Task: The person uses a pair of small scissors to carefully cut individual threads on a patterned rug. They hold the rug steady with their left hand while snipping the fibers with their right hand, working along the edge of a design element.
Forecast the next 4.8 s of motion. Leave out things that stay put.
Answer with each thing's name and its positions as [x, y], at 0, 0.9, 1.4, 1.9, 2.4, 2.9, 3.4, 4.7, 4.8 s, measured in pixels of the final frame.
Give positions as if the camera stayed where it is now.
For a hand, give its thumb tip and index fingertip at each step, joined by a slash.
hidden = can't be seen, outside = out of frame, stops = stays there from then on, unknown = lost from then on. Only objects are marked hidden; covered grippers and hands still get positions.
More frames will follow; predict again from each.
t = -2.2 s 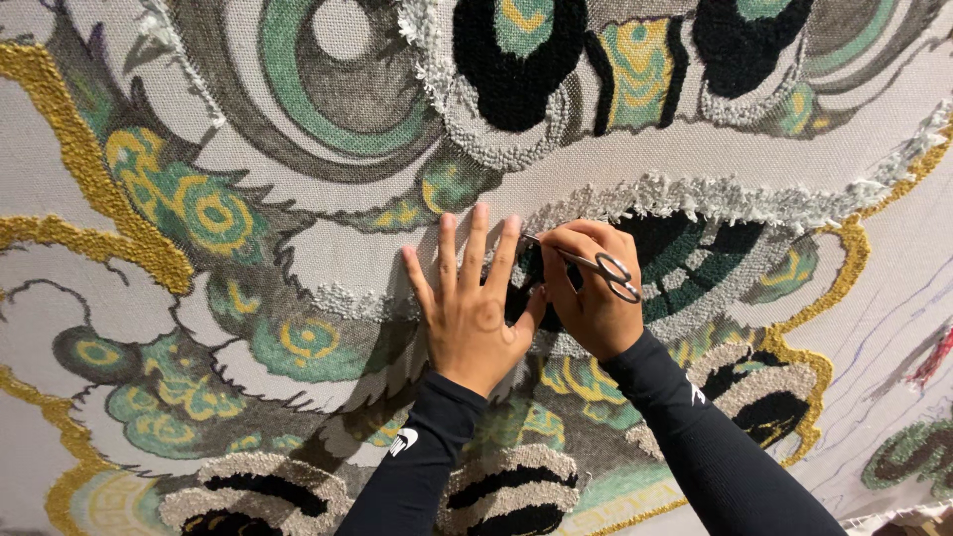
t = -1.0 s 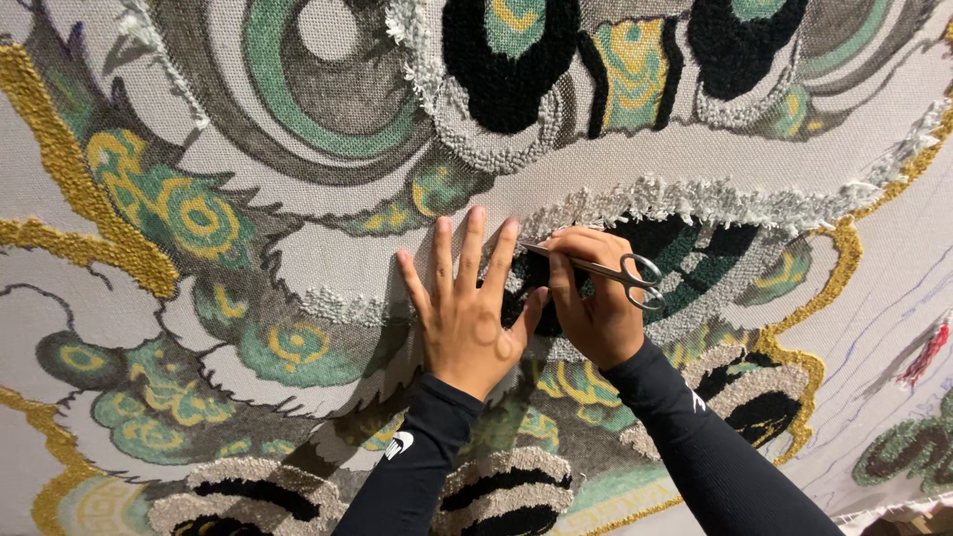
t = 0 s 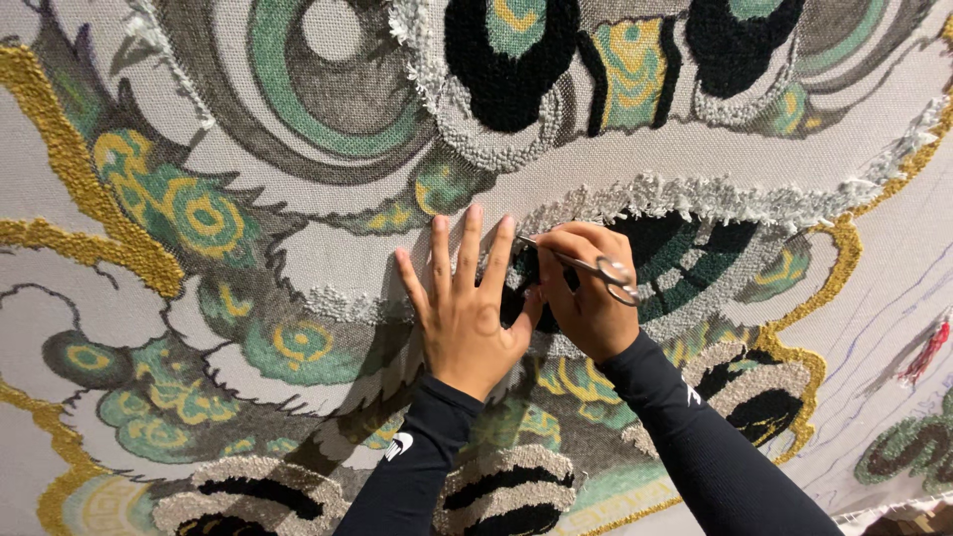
small metal scissors: [584, 266] [600, 268] [587, 269] [595, 274] [592, 272] [595, 271] [591, 270] [637, 269] [640, 269]
left hand: [530, 301]/[508, 222] [538, 289]/[509, 218] [538, 295]/[510, 222] [539, 288]/[512, 223] [535, 288]/[509, 222] [535, 285]/[507, 220] [534, 289]/[508, 223] [543, 310]/[521, 249] [545, 313]/[524, 252]
right hand: [545, 253]/[544, 238] [557, 252]/[557, 240] [548, 259]/[549, 244] [554, 259]/[552, 247] [552, 258]/[549, 248] [553, 258]/[547, 246] [552, 259]/[549, 245] [598, 265]/[593, 247] [601, 263]/[595, 247]

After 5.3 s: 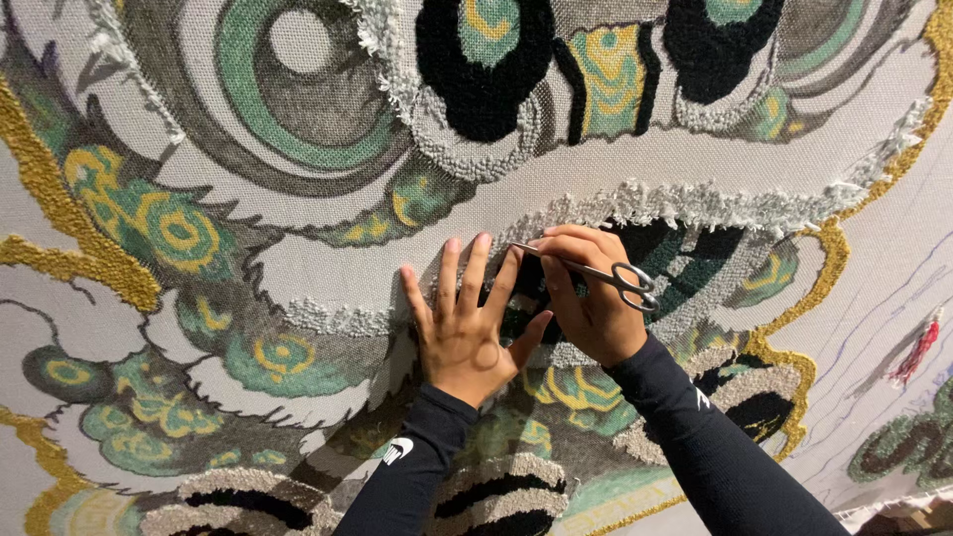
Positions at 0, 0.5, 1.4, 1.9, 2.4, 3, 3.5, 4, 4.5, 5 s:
left hand: [549, 314]/[513, 249] [546, 312]/[505, 242] [539, 315]/[507, 239] [537, 321]/[507, 242] [527, 326]/[504, 243] [540, 324]/[505, 243] [540, 320]/[500, 243] [534, 324]/[506, 243] [540, 321]/[508, 244] [520, 329]/[515, 249]

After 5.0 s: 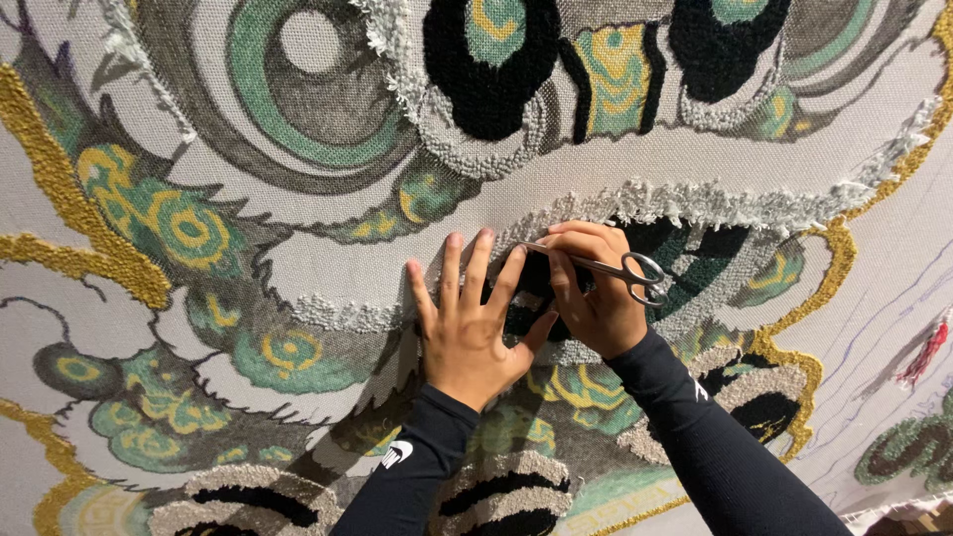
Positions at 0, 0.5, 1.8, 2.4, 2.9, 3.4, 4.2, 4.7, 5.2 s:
small metal scissors: [600, 266] [590, 261] [583, 261] [581, 261] [594, 273] [593, 270] [586, 271] stops
left hand: [524, 328]/[518, 248] [545, 322]/[514, 244] stops

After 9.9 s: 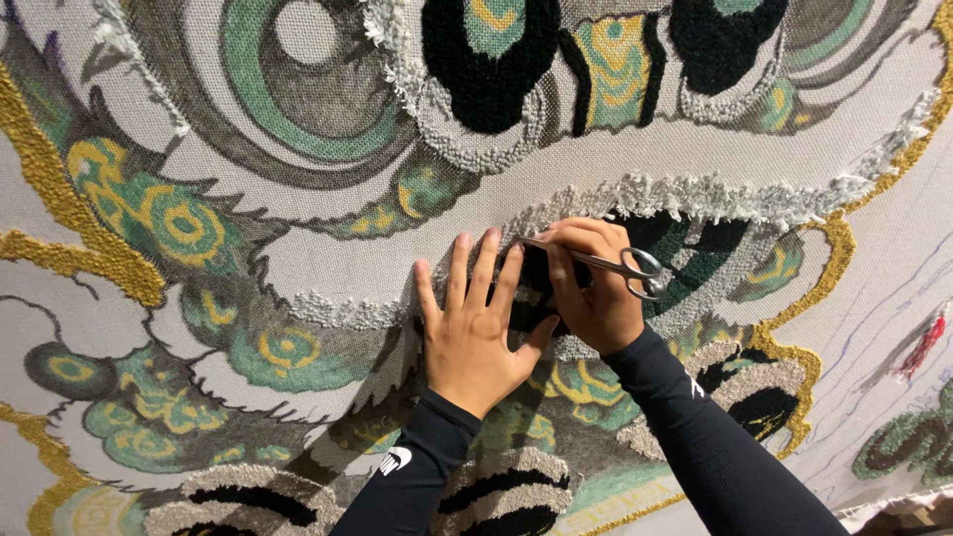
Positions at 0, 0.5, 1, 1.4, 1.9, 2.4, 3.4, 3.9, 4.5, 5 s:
small metal scissors: [597, 261] [591, 269] [582, 266] [589, 269] [577, 271] [576, 269] [670, 238] [655, 222] [620, 241] [642, 229]
left hand: [549, 322]/[515, 244] [551, 325]/[516, 250] [548, 334]/[519, 254] [549, 327]/[516, 253] [547, 331]/[516, 253] [547, 332]/[517, 250] [566, 320]/[542, 252] [569, 302]/[541, 223] [575, 293]/[541, 223] [529, 261]/[511, 234]
right hand: [553, 248]/[549, 235] [549, 261]/[545, 244] [541, 255]/[538, 244] [547, 259]/[543, 245] [535, 263]/[531, 248] [537, 257]/[532, 243] [628, 234]/[618, 222] [612, 232]/[609, 211] [574, 238]/[564, 221] [597, 232]/[594, 210]

